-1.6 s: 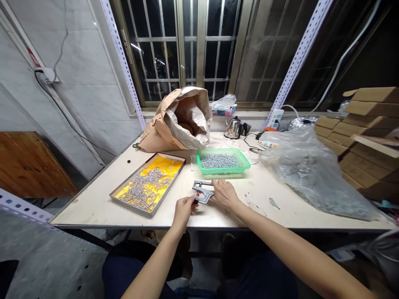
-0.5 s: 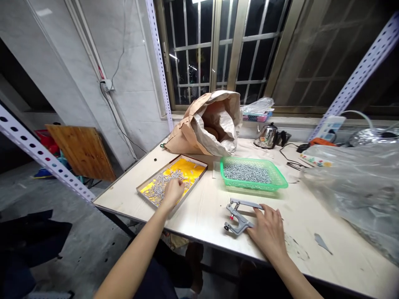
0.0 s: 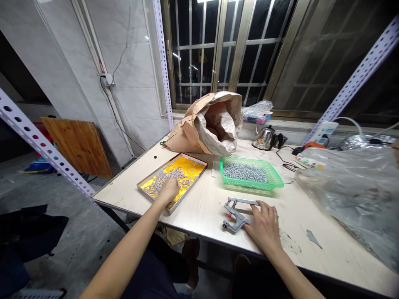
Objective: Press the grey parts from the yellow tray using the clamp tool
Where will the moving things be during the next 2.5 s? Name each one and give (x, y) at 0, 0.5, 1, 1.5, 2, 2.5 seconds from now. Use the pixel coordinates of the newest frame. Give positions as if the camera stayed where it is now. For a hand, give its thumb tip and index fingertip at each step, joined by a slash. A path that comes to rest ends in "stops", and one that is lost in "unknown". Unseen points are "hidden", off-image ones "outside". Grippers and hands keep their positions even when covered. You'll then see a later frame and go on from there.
grey metal clamp tool: (238, 216) (235, 212) (237, 213) (236, 213) (234, 202) (233, 206)
small grey part: hidden (225, 212) (227, 215) (226, 216) (216, 204) (223, 210)
left hand: (179, 186)/(178, 186) (228, 213)/(225, 213) (229, 219)/(228, 221) (229, 221)/(228, 223) (215, 201)/(217, 204) (224, 210)/(223, 214)
right hand: (245, 215)/(250, 205) (245, 211)/(249, 197) (248, 213)/(251, 198) (247, 211)/(249, 198) (241, 204)/(245, 204) (241, 205)/(246, 194)

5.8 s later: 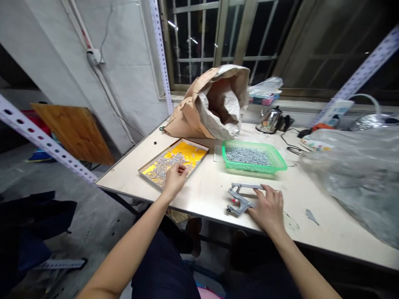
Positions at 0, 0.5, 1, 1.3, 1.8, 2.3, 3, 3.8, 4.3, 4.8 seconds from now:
grey metal clamp tool: (243, 200) (241, 201) (243, 199) (240, 196) (239, 198) (237, 192) (238, 191) (242, 201) stops
small grey part: (185, 169) (204, 189) (218, 195) (233, 198) (230, 201) (216, 189) (220, 189) hidden hidden hidden
left hand: (187, 171)/(187, 171) (203, 187)/(205, 189) (217, 193)/(218, 192) (235, 198)/(230, 198) (234, 205)/(229, 203) (219, 185)/(217, 188) (223, 186)/(220, 191) (191, 157)/(189, 157) (189, 155)/(190, 156) (199, 147)/(197, 146)
right hand: (245, 201)/(254, 190) (246, 200)/(254, 190) (249, 197)/(258, 186) (249, 199)/(257, 183) (247, 199)/(255, 184) (247, 194)/(250, 192) (247, 192)/(253, 181) (253, 201)/(257, 192) stops

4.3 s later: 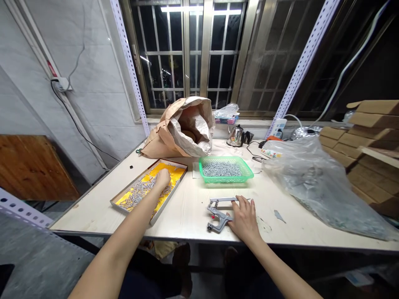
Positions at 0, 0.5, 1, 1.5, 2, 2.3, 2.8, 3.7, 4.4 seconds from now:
grey metal clamp tool: (221, 215) (220, 218) (220, 218) (220, 215) (220, 209) (220, 209) (219, 213) (209, 206) (219, 214)
small grey part: hidden hidden hidden (188, 190) (210, 214) (210, 213) (211, 219) (199, 211) (204, 160)
left hand: (168, 176)/(169, 178) (177, 167)/(175, 167) (170, 181)/(170, 181) (188, 191)/(189, 190) (213, 216)/(210, 216) (212, 215)/(210, 215) (215, 225)/(215, 223) (202, 206)/(202, 217) (204, 163)/(203, 160)
right hand: (231, 213)/(231, 203) (230, 212)/(230, 203) (229, 212)/(230, 204) (230, 212)/(231, 201) (226, 210)/(232, 193) (226, 210)/(231, 192) (229, 212)/(231, 193) (217, 205)/(221, 199) (226, 213)/(230, 203)

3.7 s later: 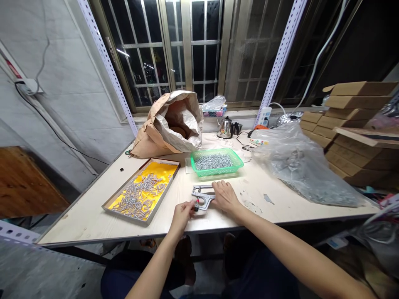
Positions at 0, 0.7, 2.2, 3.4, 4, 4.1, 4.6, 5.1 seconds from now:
grey metal clamp tool: (204, 198) (213, 205) (209, 201) (209, 202) (200, 198) (201, 197) (205, 198) (204, 201)
small grey part: (194, 204) (194, 155) hidden hidden hidden hidden hidden hidden
small grey part: hidden hidden (199, 205) (202, 209) (192, 204) (195, 205) (191, 165) hidden
left hand: (195, 200)/(197, 209) (194, 157)/(193, 154) (201, 206)/(188, 189) (207, 215)/(203, 192) (194, 197)/(195, 207) (198, 201)/(197, 209) (192, 166)/(194, 165) (143, 185)/(145, 187)
right hand: (211, 196)/(214, 190) (220, 202)/(223, 192) (218, 198)/(219, 183) (218, 198)/(217, 185) (207, 195)/(210, 190) (206, 193)/(210, 189) (212, 194)/(212, 185) (211, 197)/(211, 187)

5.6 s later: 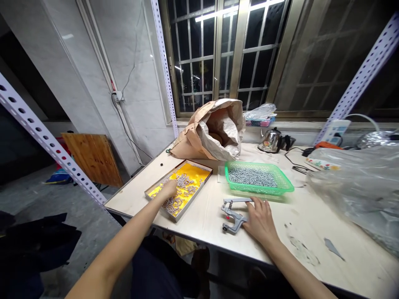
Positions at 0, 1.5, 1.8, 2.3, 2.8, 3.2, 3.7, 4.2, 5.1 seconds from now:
small grey part: hidden (223, 211) (225, 211) (225, 212) (227, 218) (228, 218) (215, 215) (219, 216) (227, 219)
left hand: (173, 191)/(176, 191) (224, 210)/(223, 209) (225, 210)/(223, 209) (225, 210)/(224, 212) (228, 218)/(225, 219) (231, 221)/(228, 220) (215, 215)/(216, 215) (209, 212)/(213, 215) (228, 222)/(227, 222)
right hand: (244, 216)/(245, 204) (245, 211)/(249, 198) stops

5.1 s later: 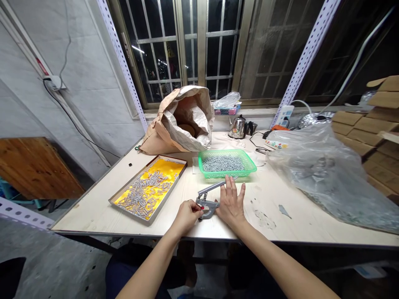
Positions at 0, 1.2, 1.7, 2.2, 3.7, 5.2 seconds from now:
grey metal clamp tool: (210, 203) (212, 202) (225, 210) (225, 211) (215, 205) (227, 204)
small grey part: (202, 209) (201, 207) (190, 164) hidden hidden hidden
left hand: (203, 212)/(202, 213) (202, 208)/(201, 212) (189, 163)/(190, 161) (146, 188)/(150, 187) (206, 211)/(204, 207) (165, 177)/(168, 177)
right hand: (219, 199)/(221, 184) (219, 200)/(223, 190) (235, 211)/(237, 199) (234, 209)/(236, 197) (225, 201)/(226, 196) (232, 207)/(240, 196)

